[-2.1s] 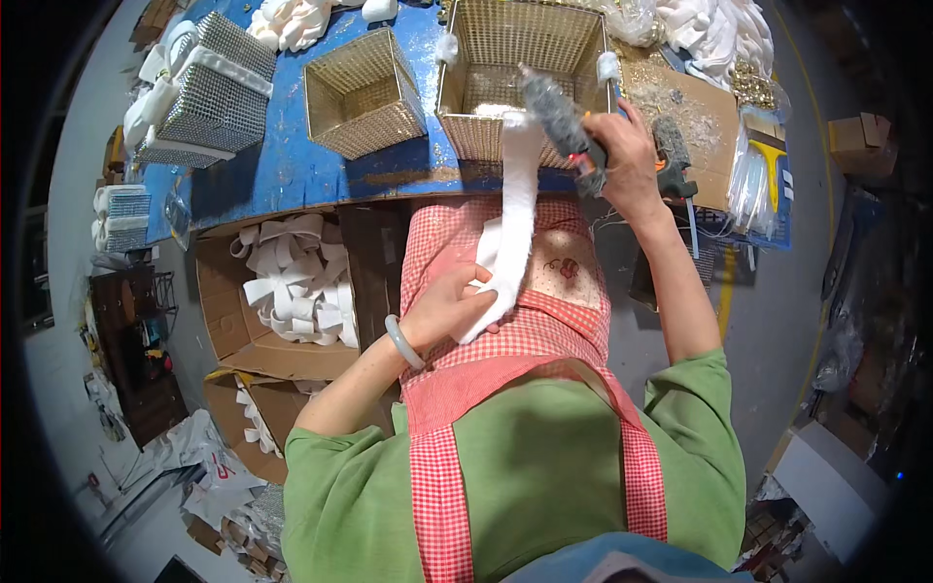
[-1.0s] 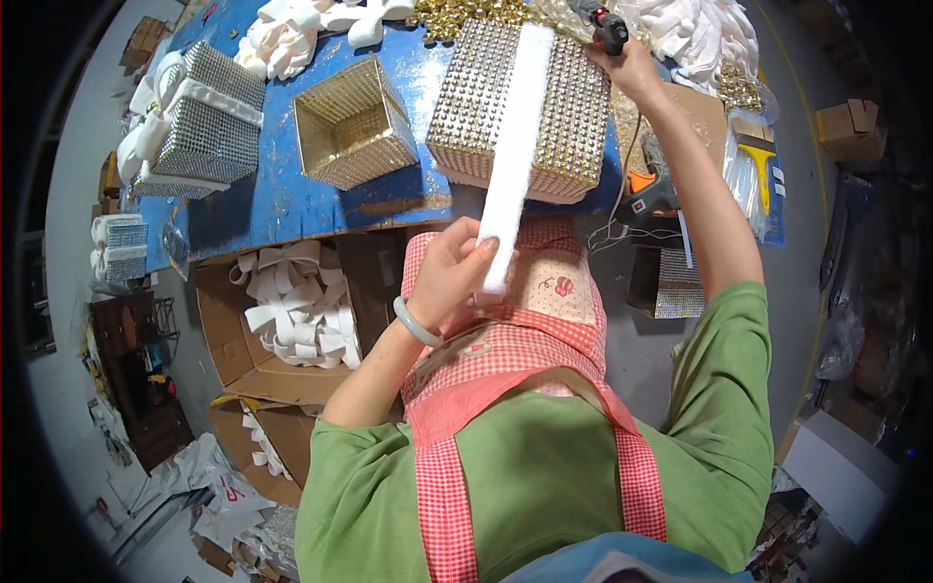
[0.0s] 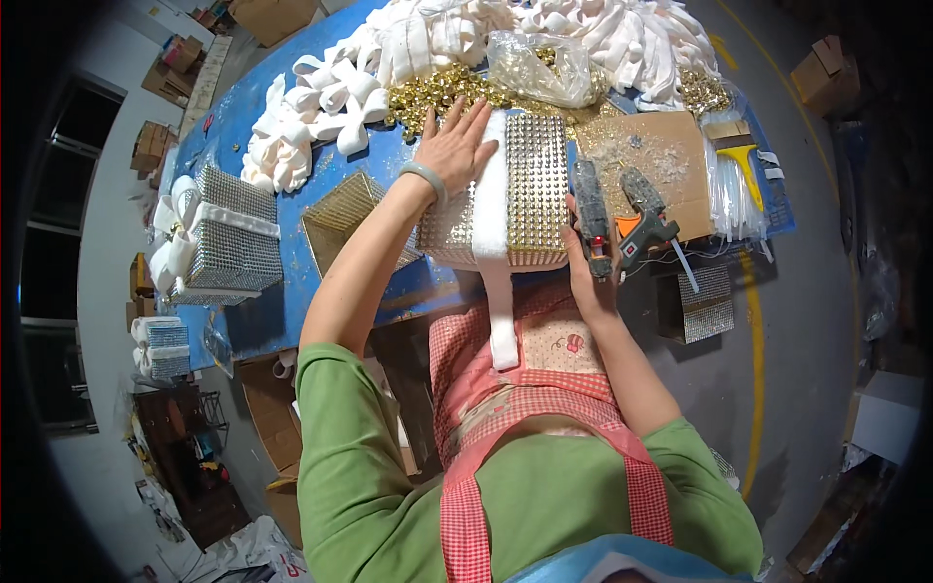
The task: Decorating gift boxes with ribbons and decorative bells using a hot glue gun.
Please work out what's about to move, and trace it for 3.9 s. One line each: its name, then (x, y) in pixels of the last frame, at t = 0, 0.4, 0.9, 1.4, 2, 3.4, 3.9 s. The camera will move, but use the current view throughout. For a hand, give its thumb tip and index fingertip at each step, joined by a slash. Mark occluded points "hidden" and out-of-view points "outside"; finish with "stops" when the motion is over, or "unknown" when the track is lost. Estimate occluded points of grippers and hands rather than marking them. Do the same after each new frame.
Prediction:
white fluffy ribbon strip: (491, 219) (491, 219) (490, 211) (492, 200) (492, 194) (453, 116) (447, 115)
small glue gun with red switch: (592, 216) (589, 221) (597, 240) (575, 105) (636, 189) (561, 128) (528, 117)
left hand: (498, 141)/(489, 103) (495, 267)/(509, 221) (431, 242)/(425, 226) (426, 147)/(416, 168) (508, 265)/(501, 261) (419, 37)/(435, 67) (415, 24)/(437, 44)
right hand: (574, 228)/(587, 219) (571, 232)/(585, 225) (568, 254)/(573, 228) (555, 134)/(567, 132) (614, 218)/(617, 204) (556, 177)/(577, 141) (534, 143)/(548, 120)

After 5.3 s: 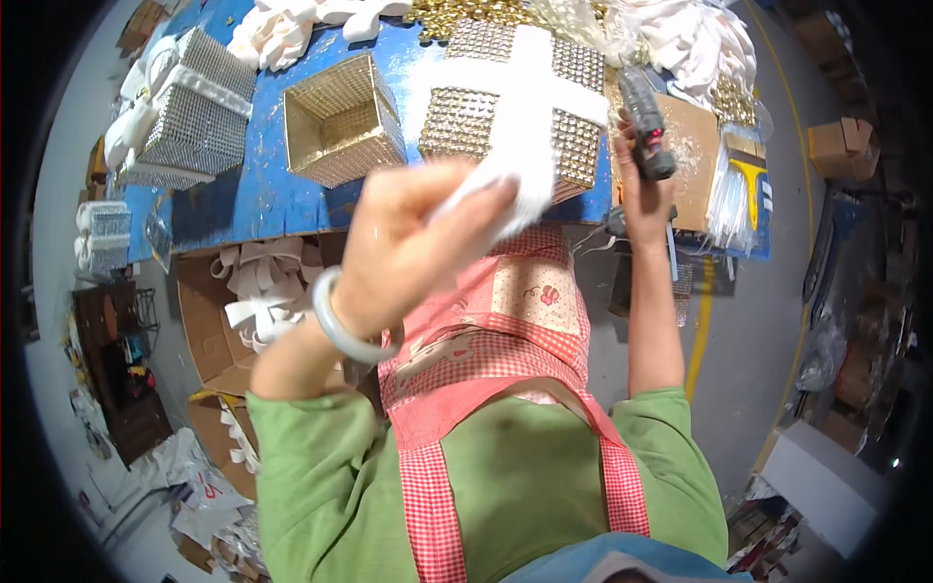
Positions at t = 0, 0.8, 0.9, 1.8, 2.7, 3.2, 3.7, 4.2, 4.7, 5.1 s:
large gold studded gift box: (513, 111) (513, 111) (513, 111) (515, 110) (514, 133) stops
white fluffy ribbon strip: (526, 124) (513, 122) (522, 112) (517, 116) (522, 122) (527, 102) (533, 91) (533, 93) (554, 40) (555, 22)
small glue gun with red switch: (646, 125) (609, 153) (611, 153) (629, 187) (676, 119) (657, 184) (586, 202) (607, 204) (646, 160) (627, 111)
left hand: (511, 183)/(519, 200) (473, 222)/(479, 210) (489, 140)/(499, 144) (430, 172)/(408, 125) (497, 197)/(529, 153) (502, 132)/(507, 129) (520, 97)/(534, 100) (521, 95)/(539, 97) (548, 24)/(557, 18) outside
right hand: (620, 142)/(626, 135) (584, 165)/(596, 166) (587, 163)/(597, 164) (599, 189)/(600, 175) (657, 131)/(657, 120) (645, 226)/(633, 203) (575, 240)/(604, 221) (586, 242)/(614, 229) (620, 204)/(642, 191) (610, 153)/(629, 143)

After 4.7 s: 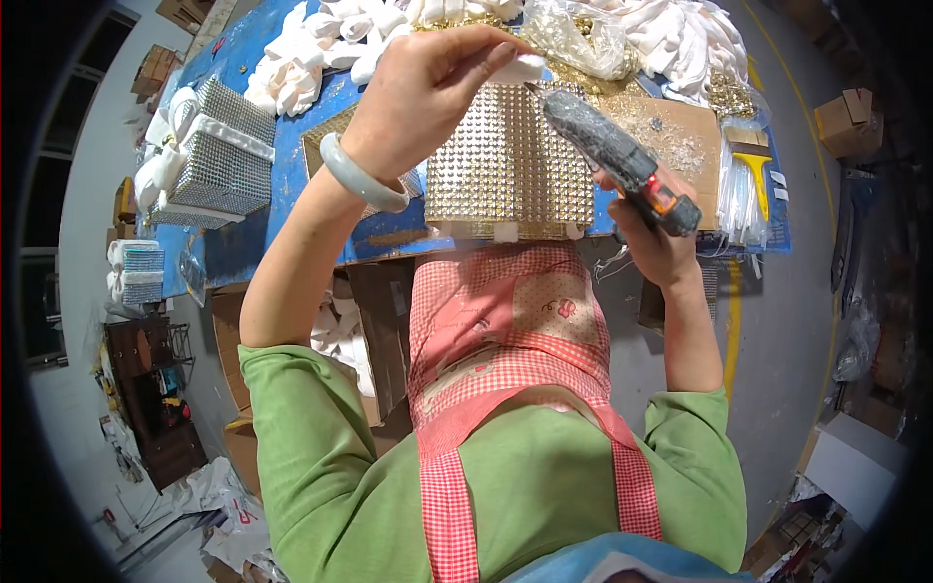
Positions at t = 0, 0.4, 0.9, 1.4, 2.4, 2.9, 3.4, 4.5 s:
white fluffy ribbon strip: (519, 69) (513, 53) (516, 41) (537, 77) (513, 153) (511, 151) stops
small glue gun with red switch: (624, 163) (602, 121) (566, 87) (624, 117) (586, 148) stops
left hand: (508, 56)/(519, 48) (529, 27)/(544, 18) (527, 14)/(538, 9) (510, 76)/(524, 66) (514, 228)/(522, 225) (509, 213)/(509, 228) (509, 205)/(514, 221) (483, 236)/(495, 207)
right hand: (605, 208)/(624, 193) (591, 163)/(608, 151) (564, 106)/(592, 120) (625, 139)/(608, 144) (588, 177)/(603, 155) (577, 177)/(588, 144) (579, 177)/(590, 144) (592, 183)/(603, 153)

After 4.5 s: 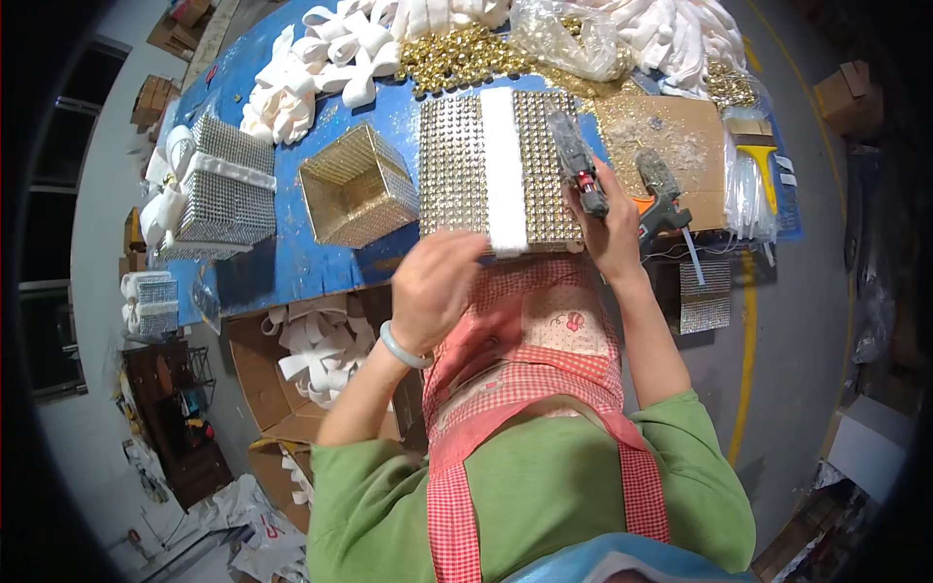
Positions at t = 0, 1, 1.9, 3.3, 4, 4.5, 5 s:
large gold studded gift box: (500, 172) (505, 171) (506, 171) (506, 171) (506, 171) (507, 163) (489, 139)
white fluffy ribbon strip: (503, 169) (507, 165) (507, 168) (507, 168) (507, 168) (506, 153) (490, 137)
small glue gun with red switch: (576, 160) (617, 118) (645, 169) (615, 158) (607, 156) (603, 90) (623, 139)
left hand: (480, 266)/(489, 236) (407, 156)/(438, 154) (505, 273)/(503, 261) (583, 236)/(579, 231) (526, 274)/(513, 238) (426, 121)/(431, 120) (390, 175)/(408, 162)
right hand: (589, 198)/(599, 166) (598, 135)/(586, 140) (619, 179)/(608, 171) (588, 182)/(596, 179) (590, 184)/(599, 177) (586, 104)/(583, 118) (600, 149)/(589, 148)

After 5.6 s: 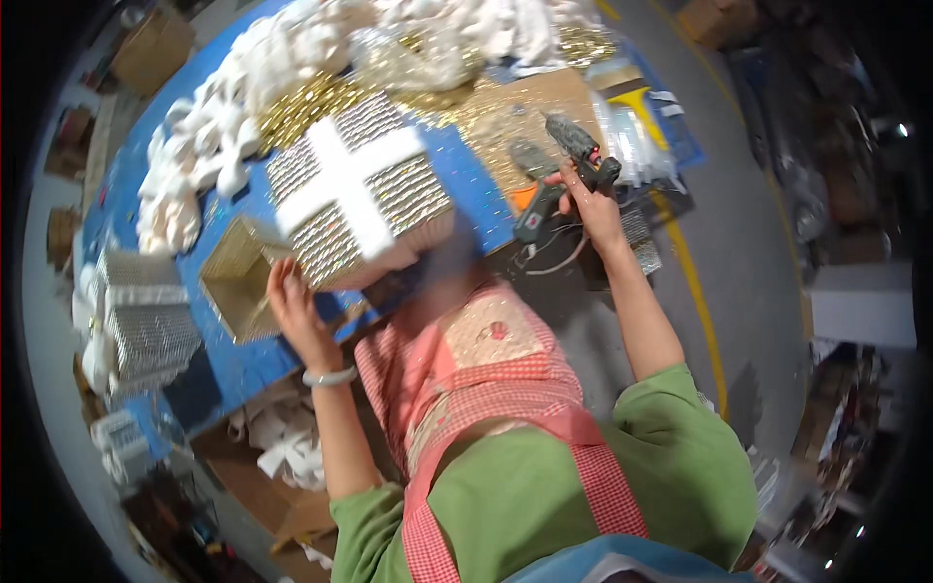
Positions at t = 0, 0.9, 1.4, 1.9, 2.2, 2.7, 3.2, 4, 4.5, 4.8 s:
left hand: (288, 281)/(282, 261) (300, 255)/(293, 238) (304, 259)/(298, 242) (311, 260)/(295, 247) (313, 254)/(299, 241) (310, 261)/(294, 245) (311, 259)/(301, 244) (318, 256)/(300, 244) (287, 261)/(279, 251) (208, 194)/(213, 192)
right hand: (571, 172)/(563, 173) (598, 167)/(599, 150) (570, 214)/(570, 181) (557, 205)/(565, 176) (559, 199)/(546, 154) (559, 200)/(555, 152) (562, 200)/(576, 162) (544, 164)/(519, 166) (536, 186)/(515, 181) (534, 188)/(516, 180)

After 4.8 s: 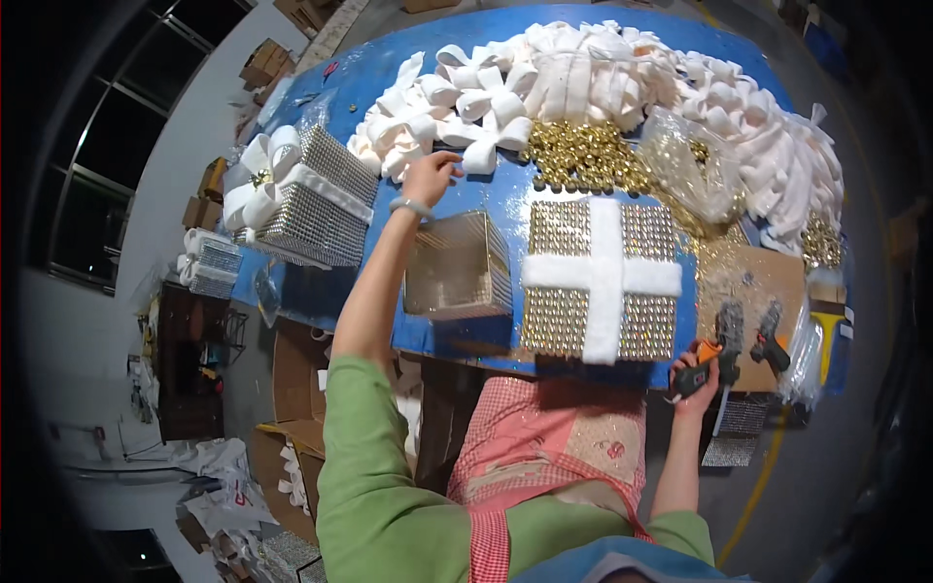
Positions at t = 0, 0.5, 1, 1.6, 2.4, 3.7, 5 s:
large glue gun with orange trigger: (714, 354) (717, 355) (745, 360) (722, 312) (723, 305) (739, 334) (736, 406)
white fluffy ribbon bow: (485, 136) (498, 105) (424, 112) (430, 252) (433, 277) (437, 261) (627, 246)
left hand: (456, 163)/(461, 163) (483, 125)/(475, 127) (379, 134)/(387, 126) (422, 295)/(414, 262) (429, 309)/(424, 279) (415, 275)/(410, 252) (603, 249)/(600, 222)
right hand: (721, 357)/(711, 338) (717, 366)/(715, 345) (738, 377)/(724, 359) (699, 356)/(699, 346) (699, 360)/(708, 349) (732, 378)/(716, 357) (715, 324)/(714, 278)

